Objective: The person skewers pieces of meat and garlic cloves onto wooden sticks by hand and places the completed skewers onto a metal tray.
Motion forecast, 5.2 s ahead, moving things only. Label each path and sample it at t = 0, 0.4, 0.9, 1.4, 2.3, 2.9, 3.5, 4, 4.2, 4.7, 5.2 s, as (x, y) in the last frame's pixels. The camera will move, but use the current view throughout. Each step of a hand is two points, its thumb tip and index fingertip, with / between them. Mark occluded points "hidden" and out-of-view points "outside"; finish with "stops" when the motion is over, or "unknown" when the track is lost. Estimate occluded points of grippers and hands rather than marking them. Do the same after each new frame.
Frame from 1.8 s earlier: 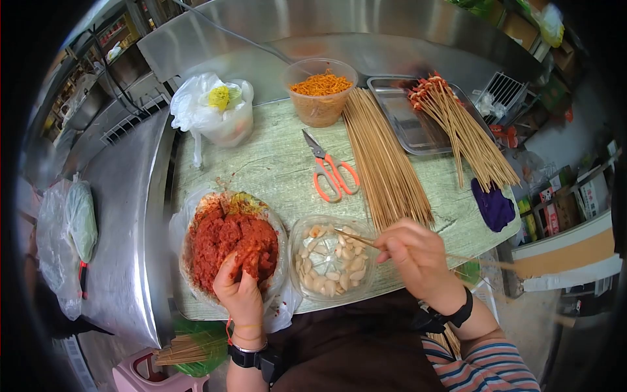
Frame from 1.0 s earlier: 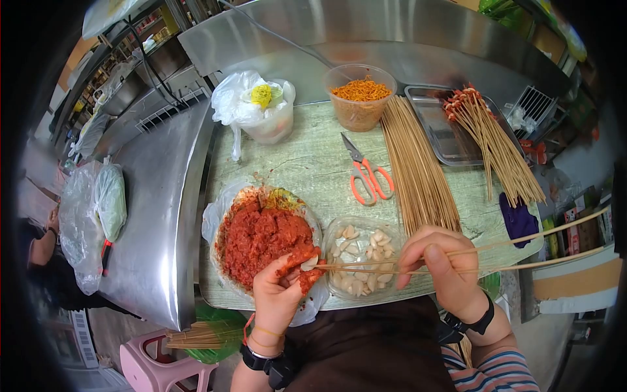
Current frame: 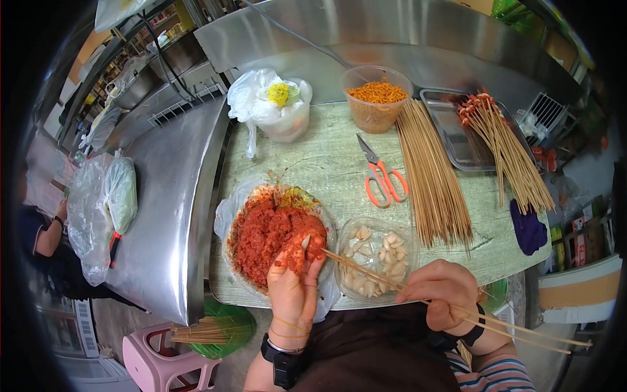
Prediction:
pair of wooden skewers: (451, 307) (440, 317) (428, 318) (416, 316) (398, 318) (396, 317) (411, 299) (522, 169) (529, 141) hidden hidden
red marinated meat piece: (299, 255) (298, 256) (291, 255) (287, 251) (280, 248) (283, 248) (282, 244) (466, 82) hidden hidden hidden
peeled garlic clove: (306, 241) (305, 241) (298, 239) (293, 235) (284, 233) (289, 231) hidden hidden hidden hidden hidden
left hand: (299, 251)/(299, 237) (295, 251)/(294, 236) (291, 249)/(290, 235) (288, 246)/(289, 234) (279, 244)/(280, 230) (284, 243)/(285, 231) (286, 242)/(279, 229) (284, 250)/(263, 223) (282, 252)/(254, 234) (283, 251)/(263, 232) (273, 255)/(261, 236)
right hand: (424, 309)/(408, 293) (421, 324)/(402, 304) (395, 318)/(385, 300) (383, 309)/(366, 296) (354, 289)/(340, 281) (343, 281)/(337, 273) (387, 292)/(380, 281) (538, 193)/(527, 181) (537, 145)/(529, 136) (492, 145)/(480, 144) (426, 161)/(435, 162)

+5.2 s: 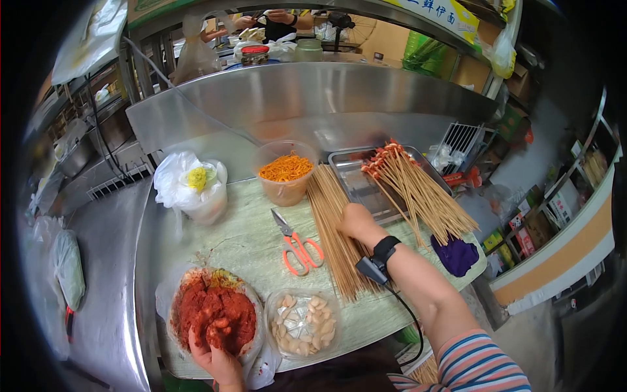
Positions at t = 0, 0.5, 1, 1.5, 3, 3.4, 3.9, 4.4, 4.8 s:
pair of wooden skewers: hidden (361, 201) (359, 244) (389, 311) hidden (367, 326) (404, 307) (382, 321) (367, 305)
red marinated meat piece: hidden hidden hidden hidden (189, 338) (199, 334) (212, 328) (232, 327) (234, 327)
left hand: (212, 332)/(198, 317) (211, 333)/(201, 318) (210, 332)/(201, 318) (164, 337)/(157, 320) (189, 342)/(190, 335) (200, 338)/(200, 320) (216, 325)/(214, 315) (234, 322)/(231, 313) (237, 326)/(232, 317)
right hand: (338, 224)/(346, 223) (360, 203)/(360, 213) (340, 268)/(334, 269) (348, 314)/(343, 326) unknown

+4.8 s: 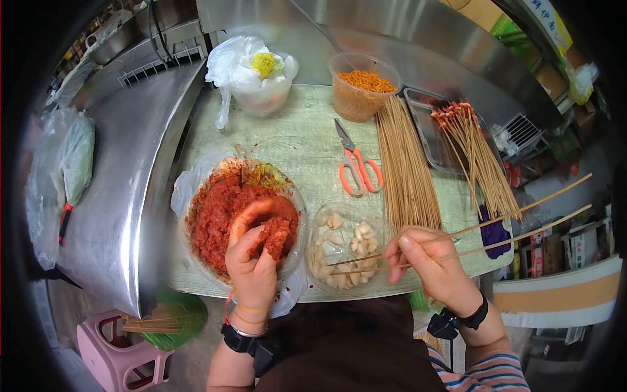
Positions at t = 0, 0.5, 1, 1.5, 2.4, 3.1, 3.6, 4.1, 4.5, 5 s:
pair of wooden skewers: (455, 244) (461, 256) (440, 249) (437, 255) (389, 279) (386, 308) (384, 317) (389, 322) (385, 322) (379, 327)
red marinated meat piece: (275, 236) (257, 235) (263, 238) (257, 237) (255, 231) stops
peeled garlic clove: hidden (311, 243) (281, 228) (273, 221) (266, 217) (260, 214) (255, 217) (258, 214) stops
left hand: (280, 236)/(276, 223) (262, 226)/(273, 219) (265, 229)/(273, 218) (259, 228)/(267, 212) (254, 227)/(260, 209) (250, 225)/(251, 209) (246, 229)/(245, 212) (247, 226)/(247, 211) (248, 225)/(246, 210) (250, 227)/(249, 215)
right hand: (405, 238)/(392, 258) (472, 234)/(436, 251) (441, 229)/(401, 239) (457, 238)/(416, 247) (402, 280)/(377, 271) (370, 303)/(354, 289) (359, 309)/(347, 298) (355, 308)/(344, 297) (341, 297)/(333, 292) (342, 300)/(319, 299)

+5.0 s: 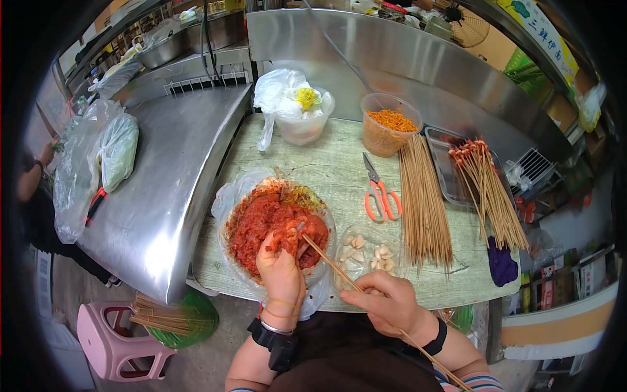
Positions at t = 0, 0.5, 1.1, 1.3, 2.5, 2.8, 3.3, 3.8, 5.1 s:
pair of wooden skewers: (392, 322) (393, 289) (394, 270) (406, 276) hidden hidden hidden hidden hidden
pair of wooden skewers: hidden hidden hidden hidden hidden hidden (452, 198) (434, 268) (453, 278)
red marinated meat piece: (290, 239) (282, 234) (294, 228) (303, 230) hidden hidden hidden hidden hidden
left hand: (290, 234)/(290, 225) (282, 231)/(280, 220) (289, 231)/(271, 212) (293, 233)/(274, 211) (281, 240)/(264, 220) (283, 240)/(266, 219) (281, 239)/(268, 220) (224, 235)/(210, 210) (237, 248)/(235, 240)
right hand: (362, 300)/(345, 294) (370, 283)/(365, 271) (404, 274)/(398, 265) (404, 273)/(397, 265) (448, 180)/(444, 180) (418, 195)/(427, 195) (456, 182)/(454, 187) (427, 250)/(420, 255) (462, 268)/(443, 279)

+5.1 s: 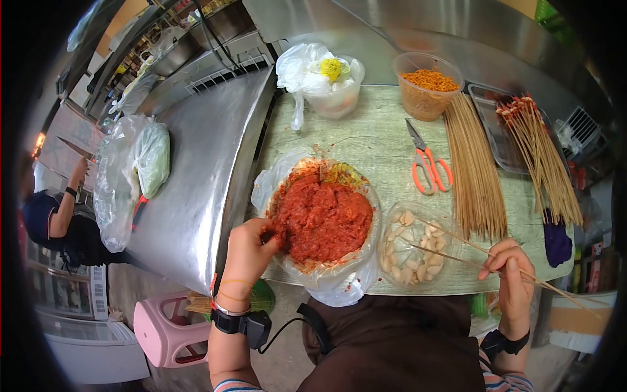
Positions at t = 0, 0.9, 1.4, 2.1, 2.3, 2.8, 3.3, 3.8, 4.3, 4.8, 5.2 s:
pair of wooden skewers: (505, 268) (521, 268) (523, 252) (518, 250) (513, 238) (495, 234) (495, 265) (479, 277) (461, 285) (470, 302) (443, 310)
red marinated meat piece: (278, 233) (311, 227) (325, 218) (349, 220) (346, 229) (340, 233) (340, 228) (336, 228) (337, 228) (339, 227) (331, 224)
peeled garlic clove: hidden hidden hidden hidden hidden (353, 222) (349, 212) (347, 213) (348, 212) (349, 213) (340, 209)
left hand: (276, 237)/(273, 229) (314, 224)/(323, 213) (327, 215)/(331, 203) (344, 221)/(344, 206) (344, 227)/(345, 214) (353, 230)/(350, 208) (344, 221)/(345, 204) (337, 223)/(343, 205) (336, 224)/(341, 205) (338, 222)/(343, 205) (332, 218)/(333, 201)
right hand: (515, 258)/(494, 267) (520, 251)/(494, 254) (502, 233)/(479, 243) (496, 232)/(475, 247) (527, 218)/(501, 236) (507, 214)/(472, 228) (520, 249)/(482, 254) (487, 275)/(457, 271) (468, 299)/(448, 283) (445, 301)/(430, 284) (412, 291)/(406, 281)

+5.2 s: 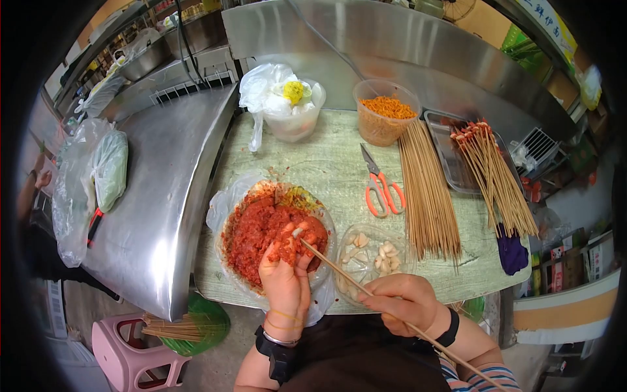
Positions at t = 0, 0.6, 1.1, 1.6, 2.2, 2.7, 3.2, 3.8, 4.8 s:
pair of wooden skewers: (407, 323) (407, 316) (404, 313) (387, 326) (393, 327) (397, 291) (395, 275) (469, 283) (397, 248)
red marinated meat piece: (289, 247) (291, 246) (293, 245) (294, 245) (297, 251) (288, 244) (281, 242) (325, 244) (279, 238)
right hand: (373, 308)/(368, 299) (371, 306)/(367, 285) (365, 293)/(364, 266) (363, 308)/(354, 297) (359, 293)/(346, 278) (379, 281)/(371, 268) (376, 275)/(372, 262) (522, 306)/(491, 295) (518, 268)/(499, 270)

